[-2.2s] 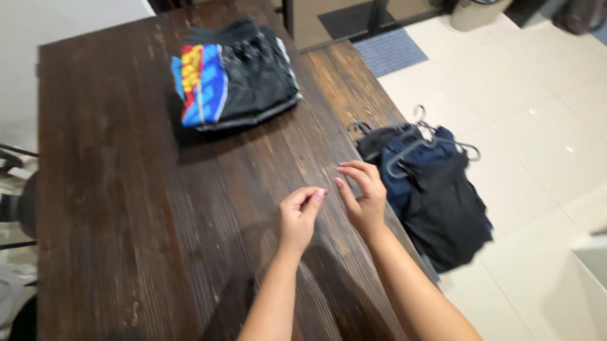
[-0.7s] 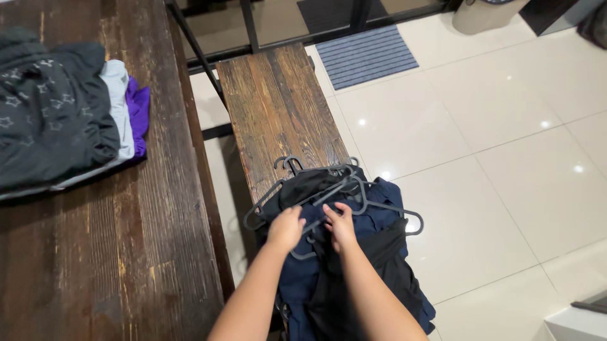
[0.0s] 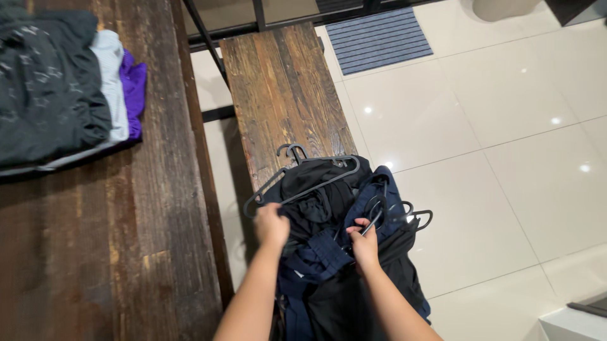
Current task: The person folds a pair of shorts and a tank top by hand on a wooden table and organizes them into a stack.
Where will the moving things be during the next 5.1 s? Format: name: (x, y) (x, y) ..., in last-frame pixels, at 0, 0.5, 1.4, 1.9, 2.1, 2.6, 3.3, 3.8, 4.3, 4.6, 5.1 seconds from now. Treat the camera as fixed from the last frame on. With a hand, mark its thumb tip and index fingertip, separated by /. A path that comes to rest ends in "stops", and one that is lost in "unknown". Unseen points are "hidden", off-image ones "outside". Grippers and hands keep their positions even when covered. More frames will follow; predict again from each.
navy blue shorts: (332, 246) (341, 237) (344, 257) (349, 257) (337, 245) (250, 178) (132, 298) outside outside outside outside
dark gray plastic hanger: (374, 216) (366, 217) (351, 241) (336, 236) (305, 197) (223, 86) outside outside outside outside outside
gray plastic hanger: (398, 223) (394, 227) (371, 262) (392, 239) (398, 258) (331, 208) stops
black tank top: (365, 289) (363, 288) (377, 303) (366, 309) (373, 317) (356, 282) outside stops
left hand: (281, 217)/(277, 207) (295, 215)/(284, 208) (327, 282)/(321, 275) (312, 295)/(308, 287) (279, 264)/(275, 251) (164, 260)/(151, 262) outside outside outside outside outside
right hand: (352, 232)/(356, 222) (355, 234)/(349, 233) (362, 243)/(368, 227) (395, 229)/(400, 219) (407, 235)/(412, 224) (331, 187)/(331, 177) outside outside outside outside outside

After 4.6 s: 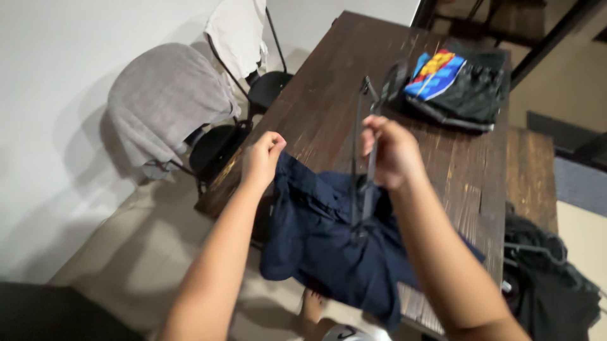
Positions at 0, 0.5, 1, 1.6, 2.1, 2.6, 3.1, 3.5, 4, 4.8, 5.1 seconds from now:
navy blue shorts: (337, 242) (311, 220) (336, 203) (336, 203) (336, 203) (336, 203) (336, 203) (317, 221) (336, 230) (342, 179) (338, 204)
dark gray plastic hanger: (368, 152) (326, 122) (275, 98) (222, 139) (229, 147) (225, 144) stops
left hand: (283, 143)/(280, 142) (267, 114)/(265, 114) (241, 154)/(242, 158) (200, 168)/(198, 168) (205, 173)/(207, 173) (223, 147)/(220, 141) (300, 160)/(304, 152) (322, 175)/(322, 165) (402, 175)/(399, 165) (299, 87)/(295, 88) (314, 125)/(303, 116)
right hand: (380, 122)/(371, 124) (320, 106)/(312, 106) (255, 95)/(254, 92) (240, 118)/(237, 123) (243, 124)/(239, 129) (267, 140)/(265, 144) (332, 192)/(338, 170) (343, 190)/(338, 184) (353, 183)/(355, 164) (482, 148)/(485, 148) (426, 172)/(450, 164)

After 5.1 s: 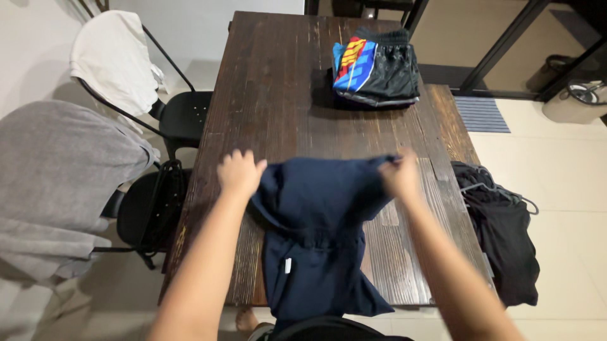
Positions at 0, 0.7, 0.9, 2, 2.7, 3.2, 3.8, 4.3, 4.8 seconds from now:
navy blue shorts: (318, 227) (327, 214) (307, 216) (296, 178) (295, 163) (285, 160) (332, 102) (295, 174) (299, 110)
left hand: (264, 162)/(248, 156) (300, 200)/(298, 215) (385, 212)/(371, 221) (153, 167)/(178, 160) (244, 104)/(249, 84) (241, 97)/(240, 79) (236, 68)/(213, 86) (301, 127)/(301, 132) (196, 20)/(201, 25)
right hand: (384, 166)/(401, 151) (304, 239)/(300, 240) (319, 201)/(310, 202) (450, 117)/(440, 113) (292, 260)/(288, 237) (294, 232)/(295, 221) (462, 24)/(464, 11) (324, 143)/(322, 139) (428, 58)/(421, 37)

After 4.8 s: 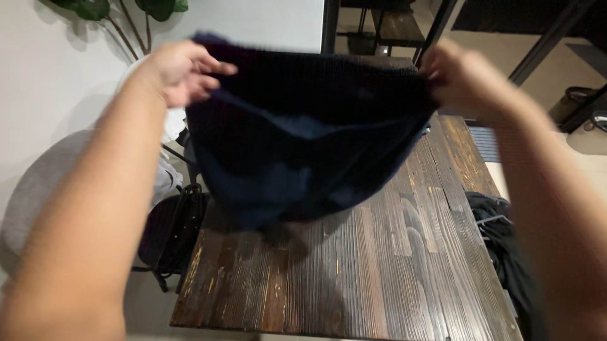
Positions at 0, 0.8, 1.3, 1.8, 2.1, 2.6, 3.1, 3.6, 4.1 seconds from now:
navy blue shorts: (308, 137) (339, 119) (327, 165) (332, 76) (322, 115) (303, 170) (314, 147) (320, 172) (311, 167)
left hand: (216, 58)/(220, 62) (168, 19)/(147, 2) (219, 82)/(223, 65) outside (221, 92)/(229, 89) (219, 187)/(224, 184) (195, 109)/(191, 93) (223, 93)/(217, 81) (189, 197)/(198, 189)
right hand: (434, 89)/(427, 70) (491, 46)/(478, 40) (462, 89)/(465, 71) (478, 9)/(482, 1) (449, 86)/(450, 89) (393, 182)/(401, 178) (452, 108)/(461, 99) (442, 85)/(448, 73) (448, 181)/(450, 174)

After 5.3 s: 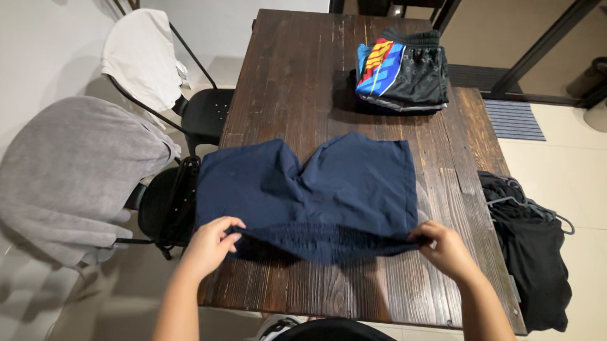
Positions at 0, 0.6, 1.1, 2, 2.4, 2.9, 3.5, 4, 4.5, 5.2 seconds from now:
navy blue shorts: (308, 199) (311, 229) (314, 234) (327, 214) (326, 208) (315, 208) (322, 202) stops
left hand: (238, 236)/(241, 224) (237, 317)/(236, 302) (257, 202)/(248, 199) (337, 148)/(349, 143) (334, 137)/(334, 134) (245, 147)/(240, 144) (221, 169)/(212, 162) (255, 181)/(264, 159) (233, 182)/(237, 171) (225, 151)/(226, 144)
right hand: (428, 248)/(415, 237) (413, 314)/(404, 305) (382, 186)/(385, 179) (404, 170)/(408, 165) (430, 160)/(437, 158) (359, 141)/(356, 136) (282, 165)/(276, 155) (284, 160)/(282, 149) (307, 149)/(304, 142) (320, 117)/(321, 114)

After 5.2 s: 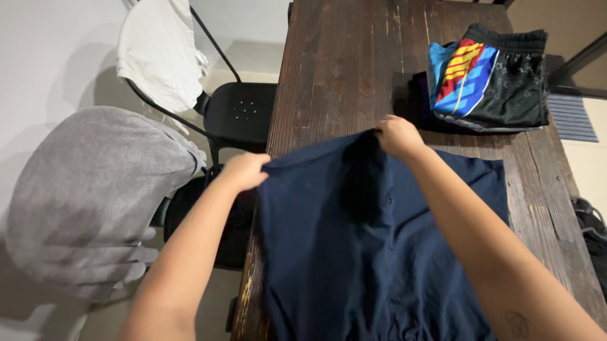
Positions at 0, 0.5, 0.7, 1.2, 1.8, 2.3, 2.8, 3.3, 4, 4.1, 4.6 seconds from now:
navy blue shorts: (379, 242) (373, 234) (373, 234) (373, 234) (378, 255) (361, 229) (351, 225) (320, 234) (315, 226) (315, 226) (313, 253)
left hand: (266, 177)/(268, 167) (286, 191)/(286, 171) (308, 276)/(300, 271) (309, 334)/(311, 298) outside/(306, 336) outside outside/(443, 340) (285, 320)/(287, 315) (274, 333)/(292, 301) (277, 332)/(292, 303) outside
right hand: (377, 135)/(378, 131) (375, 165)/(369, 150) (392, 248)/(391, 239) (428, 319)/(438, 299) outside (480, 222)/(486, 214) (459, 166)/(454, 157) (303, 129)/(300, 116) outside/(320, 313) outside/(320, 319) outside/(335, 337)

